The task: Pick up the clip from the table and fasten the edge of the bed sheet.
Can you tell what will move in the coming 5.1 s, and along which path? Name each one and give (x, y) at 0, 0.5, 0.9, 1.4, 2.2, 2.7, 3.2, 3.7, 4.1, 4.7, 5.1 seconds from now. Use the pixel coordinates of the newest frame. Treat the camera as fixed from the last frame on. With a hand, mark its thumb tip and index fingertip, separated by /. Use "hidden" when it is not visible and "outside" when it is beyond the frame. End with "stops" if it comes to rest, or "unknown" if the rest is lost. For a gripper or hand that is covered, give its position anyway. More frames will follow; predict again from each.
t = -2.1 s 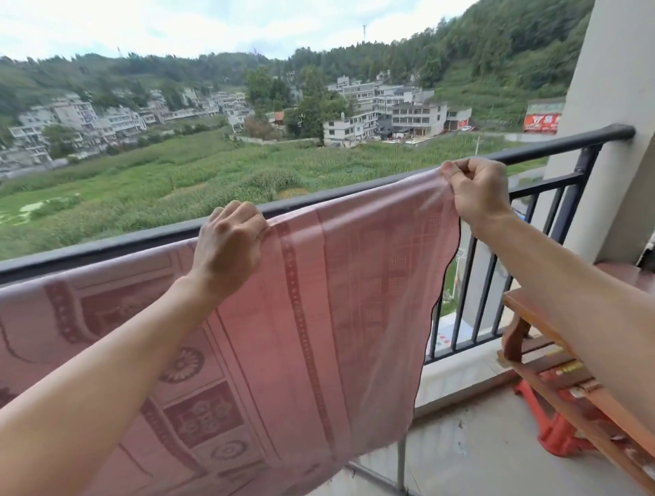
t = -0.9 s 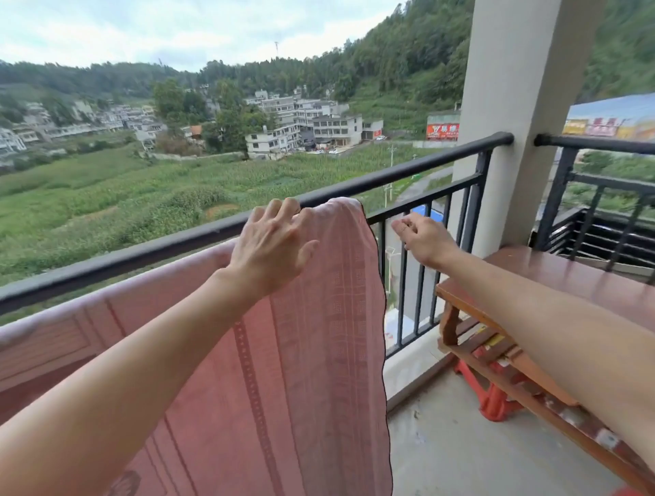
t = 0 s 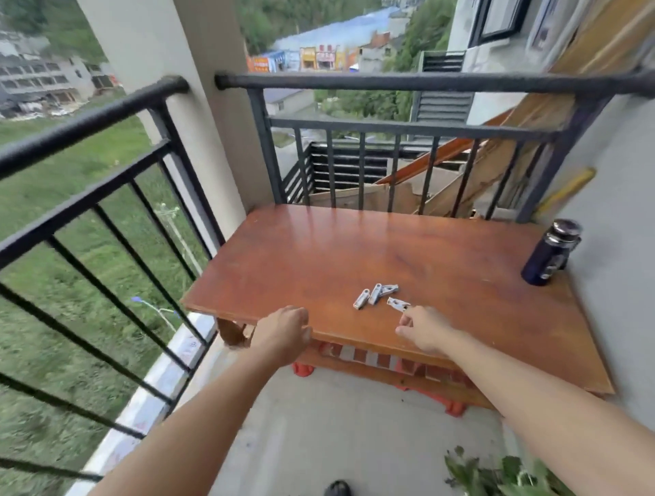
white plastic clip: (398, 305) (398, 305) (398, 309) (391, 270) (155, 376) outside outside outside outside outside outside
white plastic clip: (361, 299) (361, 299) (365, 297) (343, 297) hidden hidden hidden hidden hidden hidden hidden
left hand: (310, 325)/(306, 321) (343, 301)/(341, 302) (365, 296)/(356, 296) (344, 298)/(338, 287) outside unknown
right hand: (397, 329)/(401, 331) (401, 303)/(404, 300) (398, 311)/(404, 307) (388, 271)/(392, 270) (144, 397)/(165, 378) outside outside outside outside outside outside

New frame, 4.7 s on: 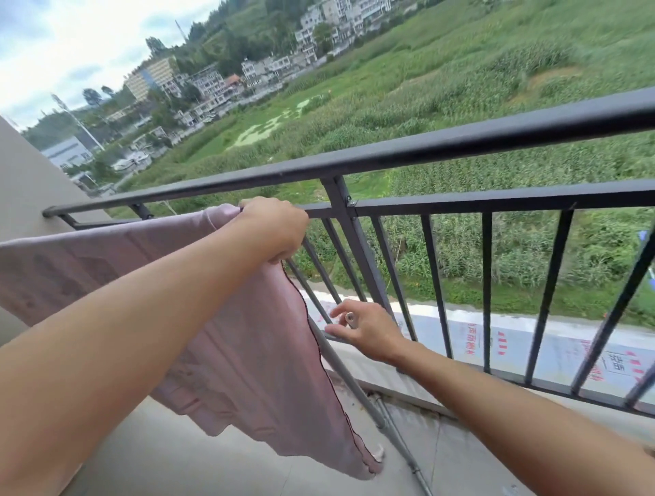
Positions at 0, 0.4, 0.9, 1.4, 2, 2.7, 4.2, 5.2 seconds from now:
pink patterned bed sheet: (215, 337) (204, 344) (199, 344) (202, 348) (231, 326) (244, 320) (253, 314) (253, 314)
white plastic clip: (351, 320) (323, 292) (328, 306) (324, 297) (341, 310) (362, 325) (316, 301) (316, 301)
white plastic clip: hidden hidden (277, 217) hidden hidden hidden hidden (331, 447)
left hand: (269, 243)/(280, 237) (279, 239)/(285, 246) (293, 227)/(295, 219) (258, 220)/(261, 227) (279, 268)/(283, 266) (299, 269)/(303, 268) (337, 225)/(321, 226) (317, 447)/(318, 438)
right hand: (326, 327)/(331, 319) (294, 312)/(302, 274) (308, 315)/(315, 316) (296, 306)/(307, 307) (359, 314)/(371, 303) (365, 324)/(371, 318) (350, 316)/(368, 297) (337, 463)/(352, 448)

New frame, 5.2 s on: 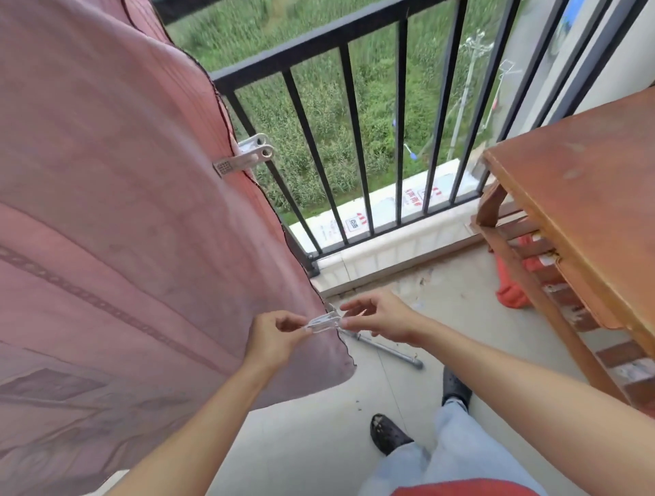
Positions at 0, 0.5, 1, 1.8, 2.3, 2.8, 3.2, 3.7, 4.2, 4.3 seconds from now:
pink patterned bed sheet: (133, 266) (133, 266) (206, 300) (151, 265) (142, 254) (186, 239) (202, 264) (194, 275) (199, 271) (199, 270)
white plastic clip: (324, 321) (350, 326) (394, 328) (395, 286) (399, 311) (417, 339) (394, 316) (334, 290) (330, 280) (331, 278)
left hand: (312, 332)/(309, 324) (325, 329)/(323, 320) (286, 250)/(283, 241) (296, 247)/(295, 246) (310, 293)/(297, 283) (308, 245)/(315, 254) (311, 260)/(314, 260) (314, 264)/(317, 266) (328, 273)/(323, 270) (330, 273)/(324, 269)
right hand: (340, 325)/(341, 311) (355, 336)/(364, 334) (397, 336)/(406, 339) (395, 294)/(406, 300) (398, 318)/(409, 323) (414, 348)/(426, 354) (397, 327)/(400, 321) (337, 293)/(344, 295) (332, 288)/(336, 279) (331, 286)/(333, 272)

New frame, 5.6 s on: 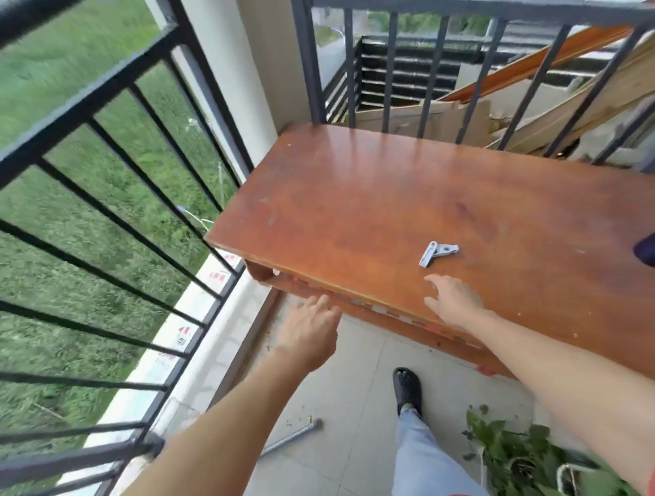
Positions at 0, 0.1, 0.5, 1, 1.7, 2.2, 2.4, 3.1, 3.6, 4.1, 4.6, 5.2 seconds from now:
white plastic clip: (446, 250) (446, 250) (440, 252) (491, 253) (349, 300) outside outside hidden hidden hidden hidden hidden
white plastic clip: (428, 255) (428, 255) (428, 255) (432, 253) (299, 352) outside outside hidden hidden hidden hidden hidden
left hand: (328, 320)/(331, 322) (347, 301)/(348, 301) (393, 277)/(392, 277) (434, 255)/(424, 255) (292, 373)/(293, 354) outside outside unknown
right hand: (425, 297)/(425, 279) (437, 279)/(436, 262) (438, 262)/(435, 248) (483, 262)/(485, 252) (348, 301)/(334, 291) outside outside unknown

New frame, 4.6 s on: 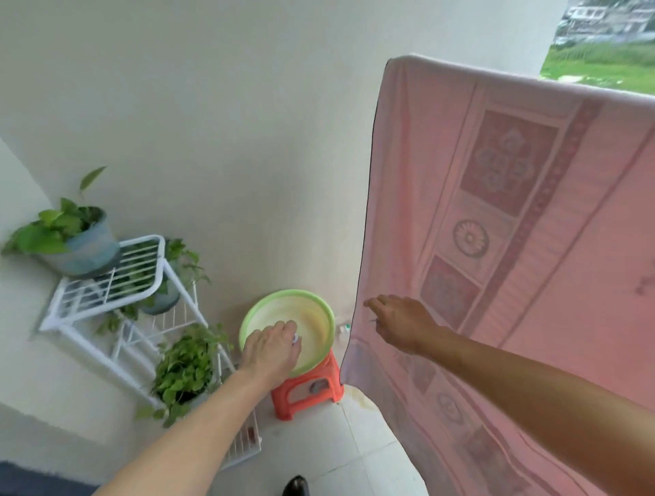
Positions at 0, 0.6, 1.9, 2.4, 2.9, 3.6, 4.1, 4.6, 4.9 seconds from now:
pink patterned bed sheet: (512, 266) (512, 266) (368, 135) (366, 133) (362, 130) (356, 130) (356, 133) (355, 136) (352, 143)
white plastic clip: hidden (378, 175) (347, 52) (350, 66) (360, 78) (355, 75) (352, 107) (362, 112) (363, 123)
white plastic clip: (296, 339) hidden (375, 152) (377, 152) hidden hidden hidden hidden (354, 182)
left hand: (300, 333)/(294, 331) (358, 145)/(356, 149) (394, 141)/(396, 136) (398, 135)/(395, 135) (391, 134)/(386, 139) (387, 135)/(381, 140) (387, 138)/(383, 140) (384, 137)/(384, 142) (361, 169)/(368, 168)
right hand: (378, 316)/(364, 297) (391, 185)/(383, 171) (358, 61)/(367, 47) (361, 83)/(365, 66) (369, 94)/(369, 79) (364, 93)/(365, 78) (366, 115)/(364, 110) (372, 116)/(380, 113) (361, 104)/(367, 91)

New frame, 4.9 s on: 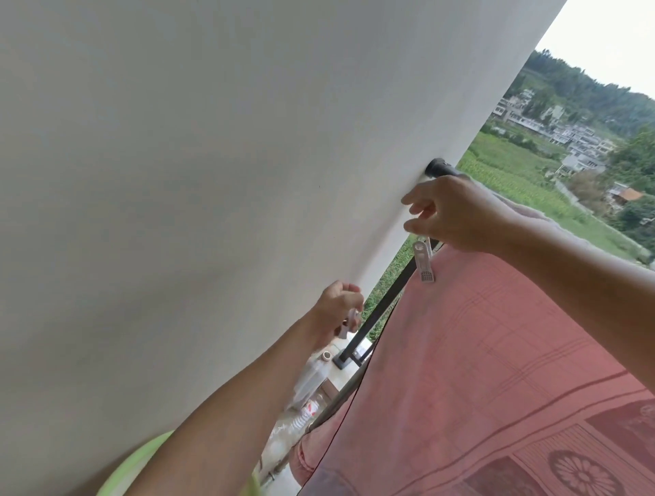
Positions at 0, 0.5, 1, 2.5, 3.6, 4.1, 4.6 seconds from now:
pink patterned bed sheet: (481, 368) (481, 368) (481, 368) (481, 368) outside outside outside
white plastic clip: (348, 322) (306, 407) (335, 426) outside outside (321, 457) (327, 476)
left hand: (367, 308)/(363, 296) (312, 397)/(308, 400) (322, 440)/(319, 428) (321, 410)/(326, 405) (340, 454)/(327, 456) (318, 482)/(316, 493) (311, 480)/(311, 481)
right hand: (404, 229)/(404, 202) (361, 393)/(362, 393) (346, 428)/(350, 421) outside/(370, 495) outside (311, 436)/(317, 425) (321, 468)/(326, 444)

